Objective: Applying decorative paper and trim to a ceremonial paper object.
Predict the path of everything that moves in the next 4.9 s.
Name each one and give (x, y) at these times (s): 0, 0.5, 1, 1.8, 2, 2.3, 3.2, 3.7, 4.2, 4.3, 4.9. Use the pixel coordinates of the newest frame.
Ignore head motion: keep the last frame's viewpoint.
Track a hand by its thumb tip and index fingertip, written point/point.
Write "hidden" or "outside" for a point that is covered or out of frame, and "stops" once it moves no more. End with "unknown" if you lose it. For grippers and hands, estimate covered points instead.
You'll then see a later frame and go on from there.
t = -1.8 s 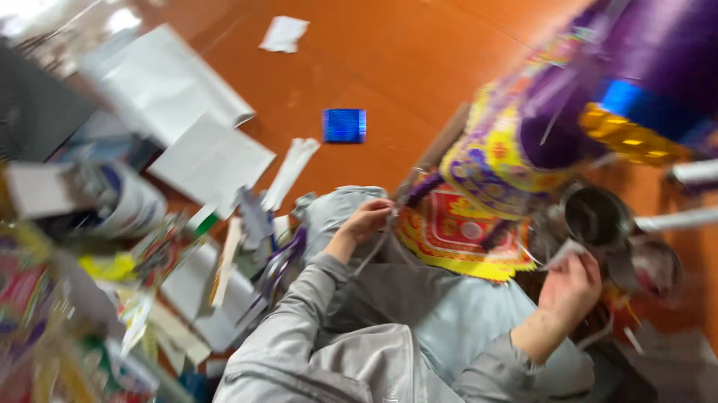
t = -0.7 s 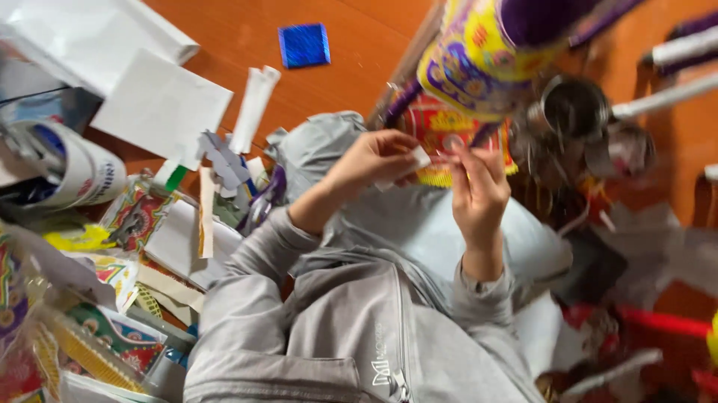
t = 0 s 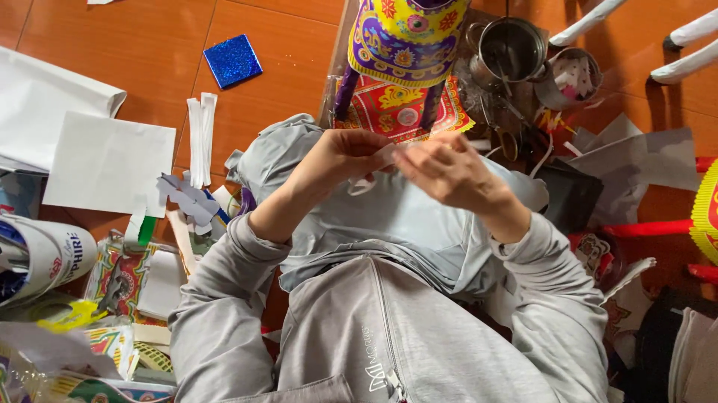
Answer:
white fringed paper tassel: (379, 162) (390, 153) (464, 89) outside outside (461, 4) (600, 56) stops
left hand: (385, 154)/(395, 150) (387, 161)/(395, 152) (350, 64)/(355, 37) outside outside outside outside (416, 67)/outside (361, 161)/(363, 161) (363, 160)/(366, 160) (361, 153)/(363, 154)
right hand: (414, 166)/(396, 151) (415, 161)/(399, 144) (477, 61)/(470, 45) outside outside outside outside (444, 49)/(455, 30) (538, 150)/(534, 155) (553, 164)/(548, 163) (574, 259)/(575, 254)

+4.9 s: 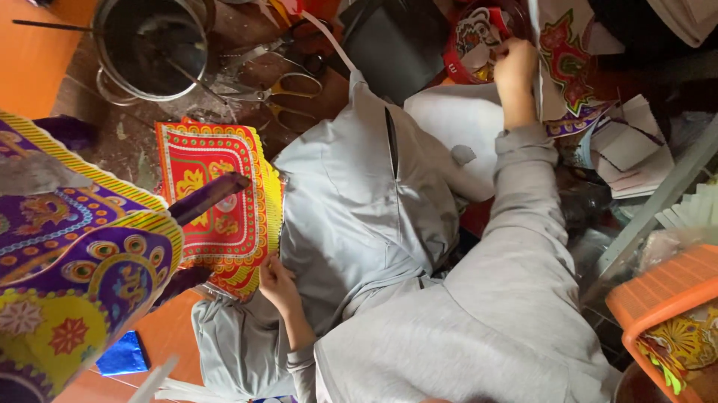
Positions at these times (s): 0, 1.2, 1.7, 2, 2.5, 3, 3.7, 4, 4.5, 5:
scalloped printed sheet with white back: (561, 62) (554, 68) (540, 51) (528, 42) (534, 55) (527, 54) (549, 67) (546, 58) (534, 38) (538, 47)
left hand: (273, 257)/(276, 251) (272, 253)/(276, 246) (274, 255)/(277, 249) (269, 257)/(272, 252) (269, 261)/(271, 254) (272, 265)/(275, 260) (284, 258)/(286, 253) (290, 256)/(291, 252) (284, 261)/(285, 254) (289, 271)/(290, 263)
right hand: (502, 53)/(497, 49) (499, 67)/(503, 58) (486, 67)/(495, 63) (486, 56)/(487, 52) (491, 64)/(495, 58) (486, 55)/(488, 54) (503, 64)/(510, 57) (495, 52)/(500, 47) (480, 41)/(490, 35) (492, 43)/(498, 42)

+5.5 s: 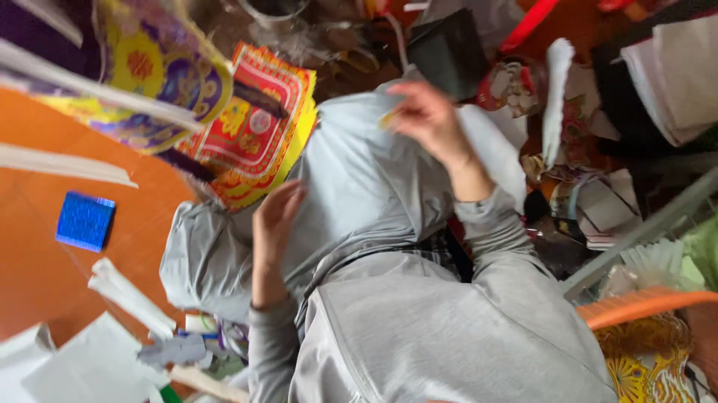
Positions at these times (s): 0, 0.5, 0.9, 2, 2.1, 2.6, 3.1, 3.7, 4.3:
small gold foil ornament: (389, 118) (317, 136) (270, 5) (265, 12) (268, 6) (282, 134) (275, 167) (264, 170) (266, 185)
left hand: (296, 199)/(295, 183) (288, 174)/(294, 175) (297, 193)/(297, 191) (292, 193)/(292, 188) (291, 191)/(291, 186) (270, 166)/(272, 157) (257, 176)/(262, 162) (260, 180)/(261, 167) (259, 189)/(261, 180)
right hand: (398, 116)/(395, 88) (317, 134)/(316, 134) (270, 7)/(271, 10) (268, 4)/(264, 4) (271, 3)/(270, 2) (292, 133)/(280, 131) (269, 176)/(249, 172) (267, 181)/(248, 179) (267, 193)/(251, 193)

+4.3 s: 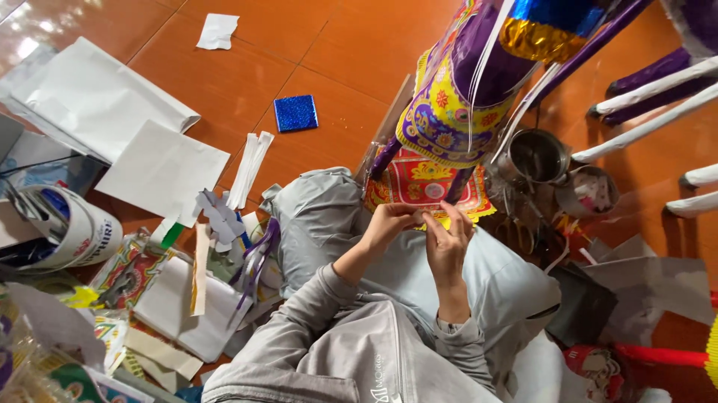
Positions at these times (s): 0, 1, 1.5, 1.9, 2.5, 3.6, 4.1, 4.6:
left hand: (417, 213)/(422, 210) (466, 23)/outside (469, 24)/outside (457, 21)/outside (401, 78)/(406, 60) (375, 195)/(380, 193) (389, 212)/(390, 207) (387, 213)/(387, 210)
right hand: (430, 222)/(427, 211) (579, 26)/outside (581, 15)/outside (581, 4)/outside (548, 117)/(549, 112) (620, 334)/(616, 335) (598, 199)/(600, 187) unknown

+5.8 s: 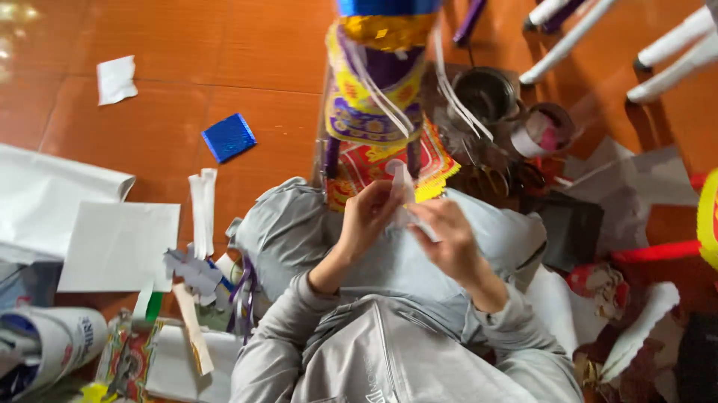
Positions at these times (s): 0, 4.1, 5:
left hand: (399, 196)/(399, 191) (337, 142)/(337, 134) (419, 228)/(428, 223)

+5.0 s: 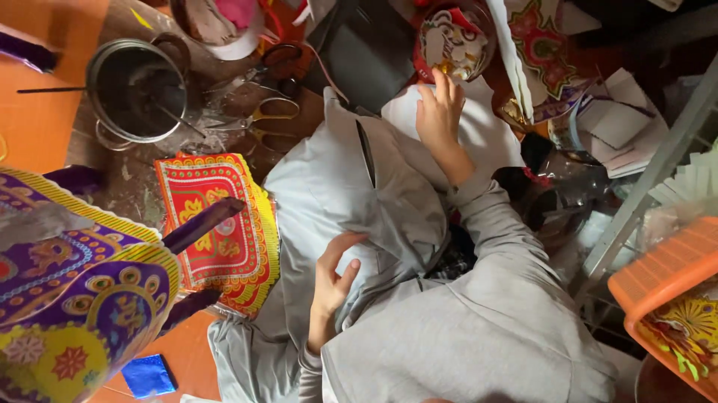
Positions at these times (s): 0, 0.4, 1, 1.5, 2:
white-backed decorative paper cutout: (440, 39) (440, 39) (437, 53) (458, 60) (486, 48)
left hand: (358, 258)/(358, 239) (357, 253)/(356, 234) (348, 248)/(354, 236) (352, 248)/(358, 238) (345, 248)/(351, 238)
right hand: (418, 102)/(419, 86) (456, 74)/(454, 66) (455, 59)/(452, 47) (464, 63)/(471, 58) (495, 43)/(499, 24)

